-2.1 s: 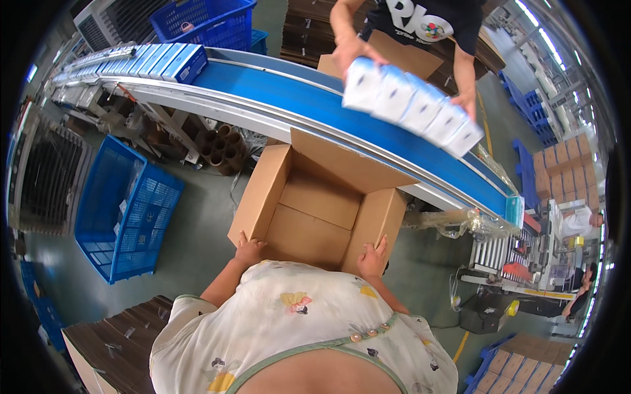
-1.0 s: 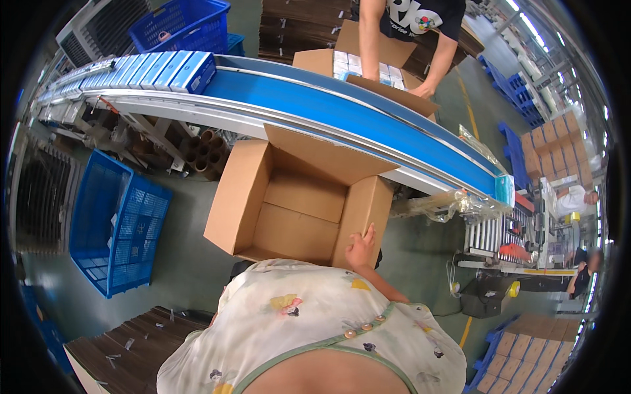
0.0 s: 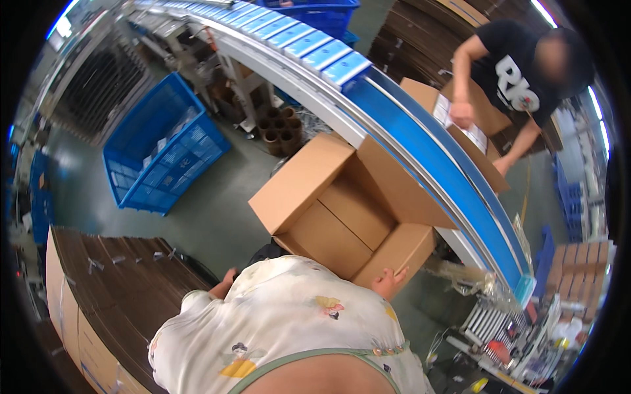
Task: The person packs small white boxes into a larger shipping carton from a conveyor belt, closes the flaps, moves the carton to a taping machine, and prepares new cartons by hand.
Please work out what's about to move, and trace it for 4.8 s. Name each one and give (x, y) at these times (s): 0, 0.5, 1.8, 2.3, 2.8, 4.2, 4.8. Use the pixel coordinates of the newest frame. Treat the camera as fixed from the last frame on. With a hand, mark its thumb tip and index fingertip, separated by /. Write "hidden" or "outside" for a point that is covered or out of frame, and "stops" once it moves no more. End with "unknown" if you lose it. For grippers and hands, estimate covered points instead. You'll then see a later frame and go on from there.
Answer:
row of five blue-and-white tissue packs: (309, 43) (308, 44) (416, 122) (436, 127) (321, 263) (324, 250) (324, 250)
row of five blue-and-white tissue packs: hidden (286, 30) (286, 30) (286, 30) hidden (365, 86) (425, 120)
left hand: (236, 267)/(231, 267) (311, 67)/(311, 58) (384, 110)/(365, 82) (398, 105)/(384, 62) (306, 234)/(302, 219) (335, 66)/(323, 46) (390, 101)/(375, 72)
right hand: (381, 278)/(387, 270) (382, 282)/(389, 274) (444, 164)/(459, 164) (472, 172)/(492, 172) (351, 272)/(357, 277) (430, 196)/(435, 186) (455, 160)/(465, 157)

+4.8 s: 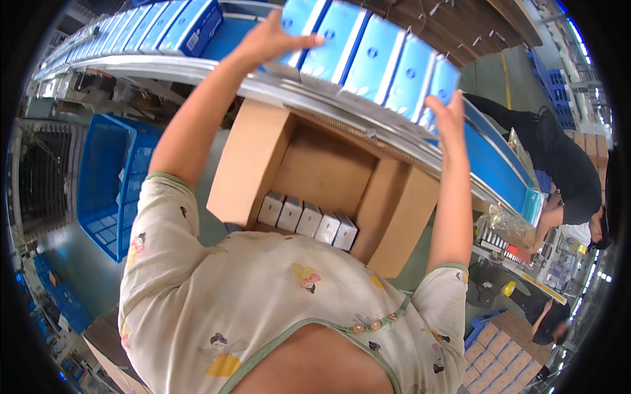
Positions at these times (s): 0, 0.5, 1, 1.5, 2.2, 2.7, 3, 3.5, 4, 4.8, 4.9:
row of five blue-and-white tissue packs: (373, 59) (331, 206) (316, 203) stops
row of five blue-and-white tissue packs: (148, 28) (162, 30) (177, 32) (191, 36) (253, 32) (359, 61) (402, 134) (328, 186) (323, 178) stops
left hand: (315, 45)/(283, 12) (299, 198)/(269, 165) (306, 178)/(295, 172) (215, 35)/(204, 27) (206, 16)/(192, 11) (317, 52)/(280, 20) (318, 99)/(277, 23) (309, 176)/(278, 148) (311, 151)/(298, 154) (227, 32)/(215, 23) (199, 21)/(188, 21)
right hand: (429, 95)/(440, 85) (368, 229)/(392, 211) (332, 190)/(337, 189) (352, 213)/(352, 205) (385, 204)/(386, 192) (410, 93)/(427, 82) (455, 158)/(498, 137) (356, 201)/(381, 187) (341, 162)/(345, 165) (360, 198)/(357, 191) (365, 202)/(363, 194)

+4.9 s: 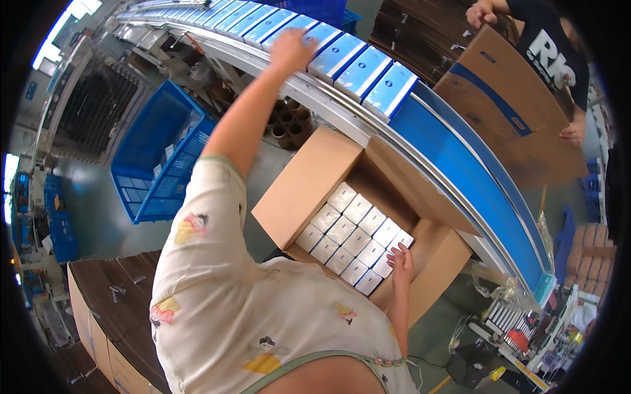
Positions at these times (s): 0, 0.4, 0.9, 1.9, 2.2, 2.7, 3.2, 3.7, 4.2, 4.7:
row of five blue-and-white tissue packs: (335, 56) (399, 102) (458, 160) (378, 209) (391, 205) (393, 199) stops
row of five blue-and-white tissue packs: (225, 15) (225, 15) (225, 15) (225, 15) (225, 15) (315, 46) (388, 98) (446, 145) (418, 239) (336, 266)
left hand: (311, 41)/(299, 37) (350, 61)/(343, 49) (438, 109)/(421, 72) (375, 190)/(375, 180) (364, 190)/(371, 181) (299, 39)/(295, 34) (350, 67)/(334, 48) (421, 124)/(401, 81) (377, 219)/(372, 133) (321, 250)/(328, 238)
right hand: (400, 251)/(399, 244) (472, 207)/(483, 197) (502, 178)/(508, 175) (395, 208)/(395, 200) (410, 224)/(412, 212) (397, 261)/(404, 247) (464, 224)/(475, 210) (476, 180)/(499, 165) (450, 286)/(495, 263) (356, 261)/(355, 261)

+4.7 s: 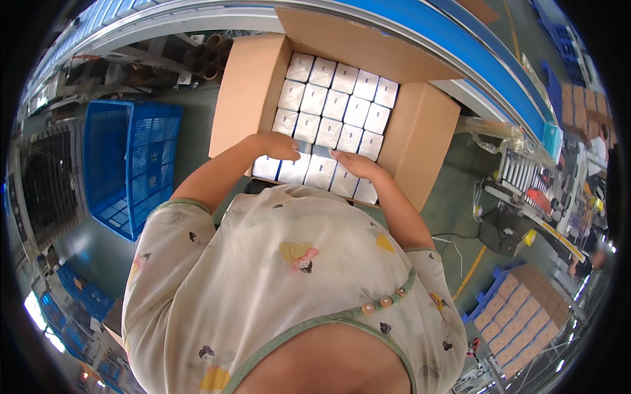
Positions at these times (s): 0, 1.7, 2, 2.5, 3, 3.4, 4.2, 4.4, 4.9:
row of five blue-and-white tissue packs: hidden outside (346, 114) (323, 141) stops
row of five blue-and-white tissue packs: hidden hidden hidden hidden outside outside (376, 57) (347, 113) (331, 103)
left hand: (293, 159)/(296, 143) outside (299, 115)/(257, 57) (301, 81)/(294, 87) outside outside (283, 72)/outside (310, 101)/(274, 60) (314, 53)/(309, 59)
right hand: (338, 154)/(338, 156) (474, 50)/(512, 36) (411, 144)/(427, 120) (361, 115)/(362, 120) (362, 124)/(367, 129) (364, 83)/(360, 74) (446, 117)/(496, 104) (395, 123)/(406, 118) (357, 83)/(360, 86)

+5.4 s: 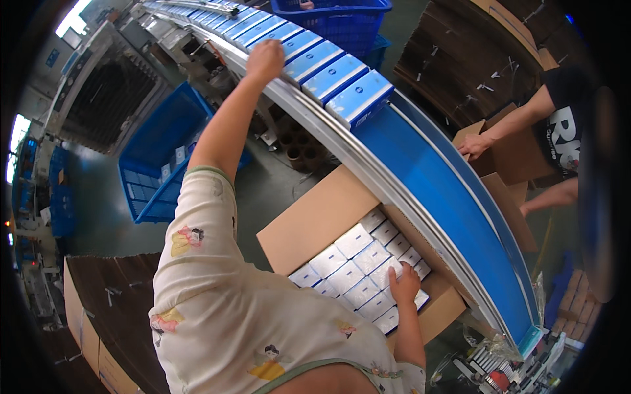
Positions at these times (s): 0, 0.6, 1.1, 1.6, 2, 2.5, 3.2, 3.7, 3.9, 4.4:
row of five blue-and-white tissue packs: (313, 61) (428, 165) (483, 231) (399, 265) (397, 272) (408, 258) stops
left hand: (284, 45)/(281, 46) (383, 107)/(372, 93) (442, 195)/(436, 125) (372, 249)/(365, 207) (344, 268)/(377, 245) (391, 240)/(396, 221) (282, 224)/(275, 212) (281, 293)/(274, 288) (272, 289)/(278, 293) (382, 246)/(403, 235)
right hand: (391, 270)/(402, 264) (467, 219)/(479, 218) (497, 280)/(518, 278) (413, 300)/(434, 300) (383, 317)/(416, 302) (420, 269)/(433, 258) (341, 357)/(348, 354) (334, 355)/(337, 351) (350, 371)/(352, 361) (337, 333)/(357, 318)

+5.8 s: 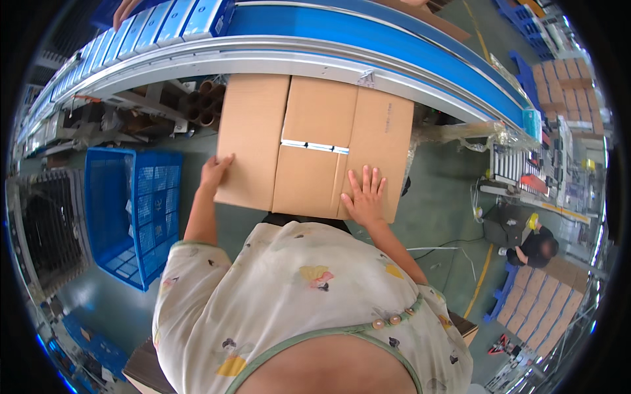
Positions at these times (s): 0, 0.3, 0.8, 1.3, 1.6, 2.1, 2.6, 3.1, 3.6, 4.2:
brown cardboard shipping carton: (315, 148) (312, 149) (343, 158) (342, 164) (345, 172) (307, 157) (355, 172) (453, 208) (486, 175) (500, 146)
left hand: (230, 159)/(220, 159) (219, 182)/(217, 164) (309, 190)/(307, 159) (329, 221)/(328, 221) (333, 140)/(321, 125) (309, 107)/(294, 102) (374, 132)/(354, 132) (493, 177)/(479, 174) (516, 147)/(506, 146) (521, 130)/(514, 131)

